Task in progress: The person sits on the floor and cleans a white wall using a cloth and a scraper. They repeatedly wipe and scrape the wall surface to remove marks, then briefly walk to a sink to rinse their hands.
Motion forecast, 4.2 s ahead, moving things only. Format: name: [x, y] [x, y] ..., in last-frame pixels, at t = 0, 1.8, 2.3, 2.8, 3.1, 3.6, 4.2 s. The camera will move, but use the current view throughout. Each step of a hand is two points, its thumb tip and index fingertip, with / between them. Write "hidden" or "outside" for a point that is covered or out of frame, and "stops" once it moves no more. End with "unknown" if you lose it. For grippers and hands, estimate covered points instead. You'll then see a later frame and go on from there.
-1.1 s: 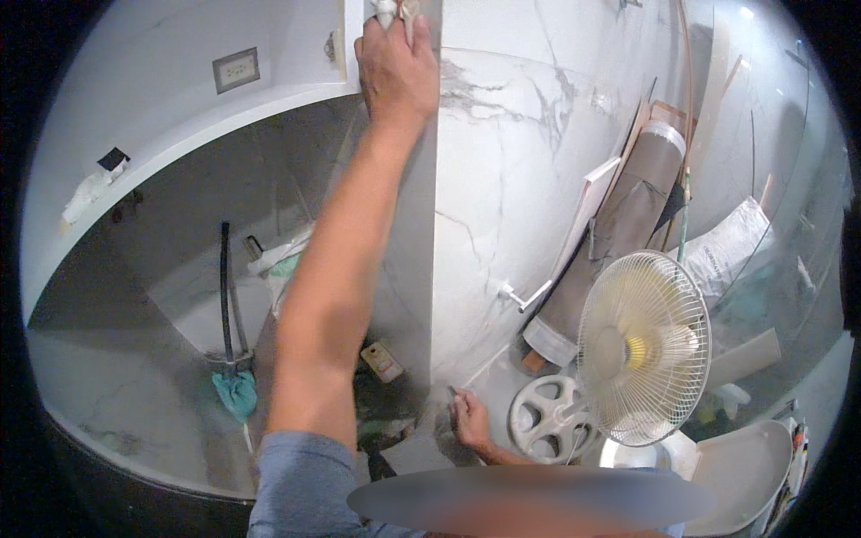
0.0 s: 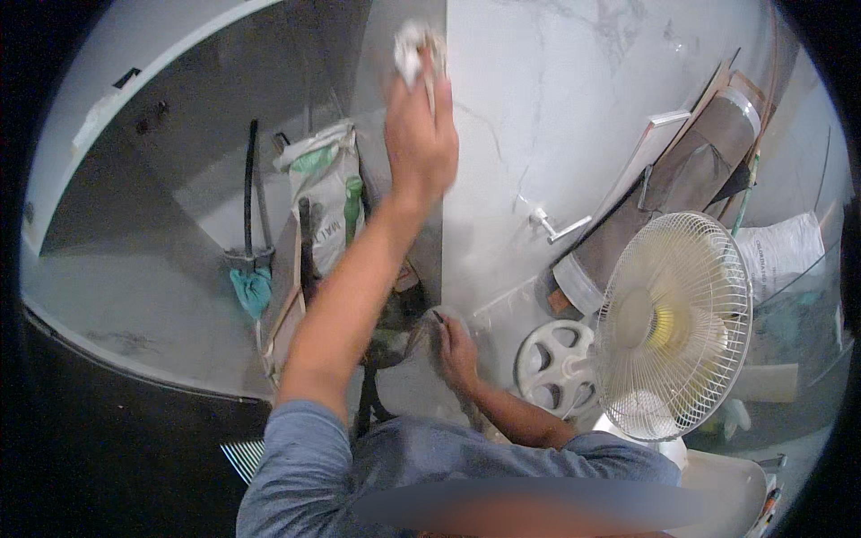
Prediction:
crumpled white cloth: [417, 51] outside [451, 173] [421, 144] [239, 136] [145, 43] [166, 95]
small black scraper: [439, 317] [450, 319] [459, 321] [459, 321] [438, 309] outside [255, 18]
left hand: [447, 83]/[429, 54] outside [497, 192]/[499, 185] [487, 159]/[484, 153] [217, 133]/[207, 124] unknown
right hand: [444, 327]/[443, 315] [454, 328]/[455, 319] [462, 331]/[463, 322] [463, 331]/[462, 323] [439, 314]/[437, 301] [271, 3]/outside [255, 24]/[265, 14]

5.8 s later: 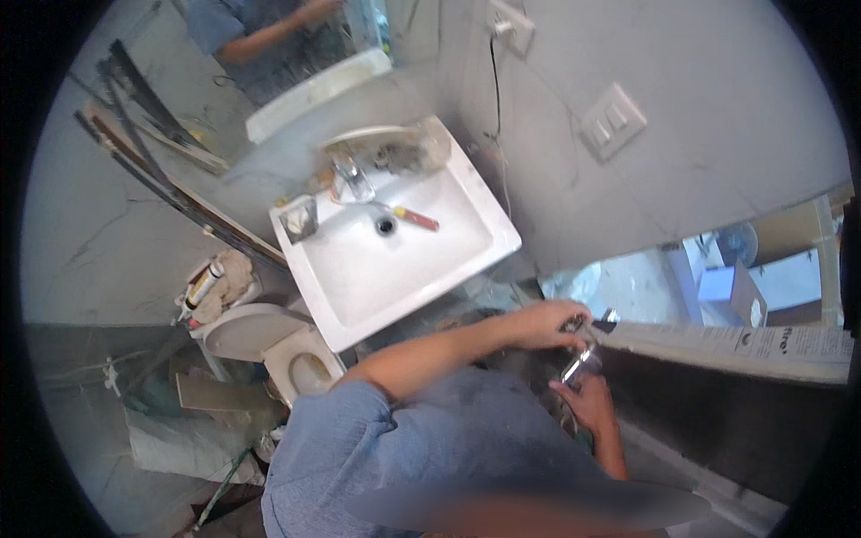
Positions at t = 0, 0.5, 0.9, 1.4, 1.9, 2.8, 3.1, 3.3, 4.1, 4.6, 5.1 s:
dark brown door with metal handle: [727, 410] [659, 447] [657, 471] [656, 464] [657, 444] [646, 422] [646, 422] [646, 422] hidden hidden hidden
left hand: [580, 349]/[585, 319] [561, 372]/[570, 342] [526, 408]/[534, 393] [532, 321]/[531, 324] [553, 270]/[551, 275] [561, 264]/[556, 262] [581, 261]/[576, 262] [585, 255]/[580, 256] [572, 258]/[560, 266] [603, 252]/[598, 257] [656, 227]/[652, 229]
right hand: [558, 381]/[572, 385] [550, 394]/[559, 407] [551, 451]/[557, 454] [533, 505]/[533, 515] [508, 500]/[504, 512] [429, 463]/[426, 470] [465, 374]/[463, 377] [520, 356]/[523, 357] [651, 337]/[649, 334] [660, 315]/[659, 312] [678, 346]/[676, 348]

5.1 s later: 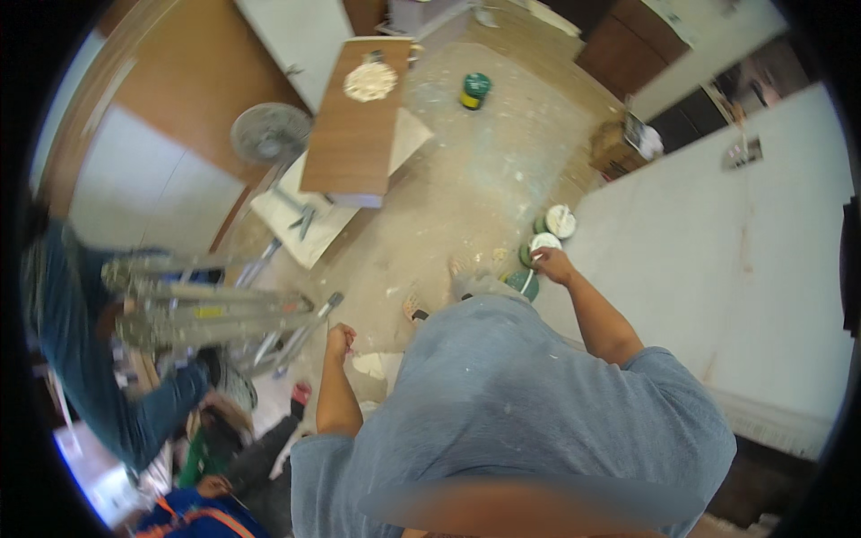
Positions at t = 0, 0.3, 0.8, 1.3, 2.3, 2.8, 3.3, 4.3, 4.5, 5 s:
left hand: [348, 321]/[356, 332] [377, 290]/[379, 296] [404, 196]/[411, 195] [425, 122]/[425, 125] [539, 28]/[538, 31] [583, 20]/[581, 21] [647, 66]/[647, 72] [713, 143]/[721, 159] [723, 156]/[726, 169] [750, 171]/[748, 175]
right hand: [539, 261]/[536, 253] [556, 309]/[554, 304] [574, 197]/[571, 190] [576, 206]/[575, 207] [647, 96]/[641, 95] [623, 123]/[623, 127] [627, 92]/[627, 98] [737, 146]/[750, 158] [734, 157]/[736, 164] [725, 185]/[725, 188]

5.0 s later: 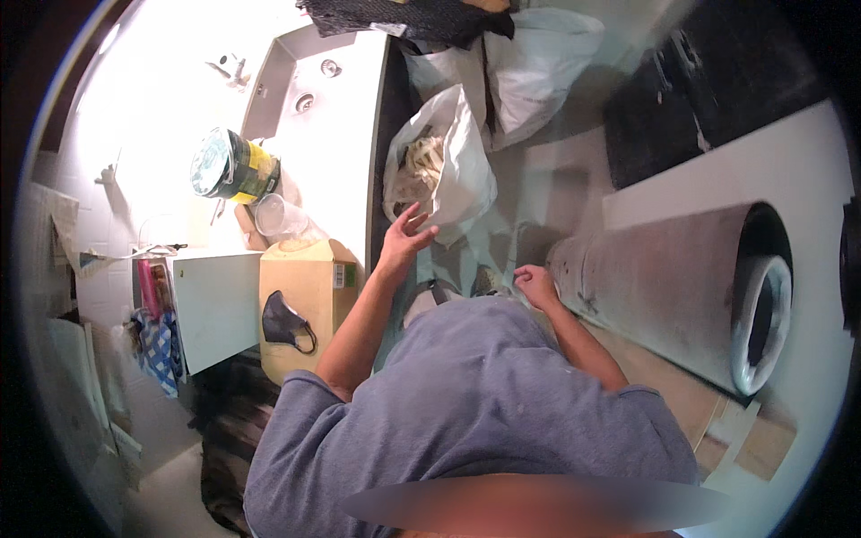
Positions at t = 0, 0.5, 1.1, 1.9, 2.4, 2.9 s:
left hand: [435, 229]/[418, 204] [355, 132]/[352, 128] [334, 130]/[334, 130] [249, 91]/[257, 86] [252, 91]/[268, 72] [253, 82]/[251, 81]
right hand: [517, 280]/[516, 270] [500, 172]/[495, 164] [308, 54]/[298, 53] [247, 75]/[242, 77] [242, 85]/[234, 93] [266, 103]/[250, 97]

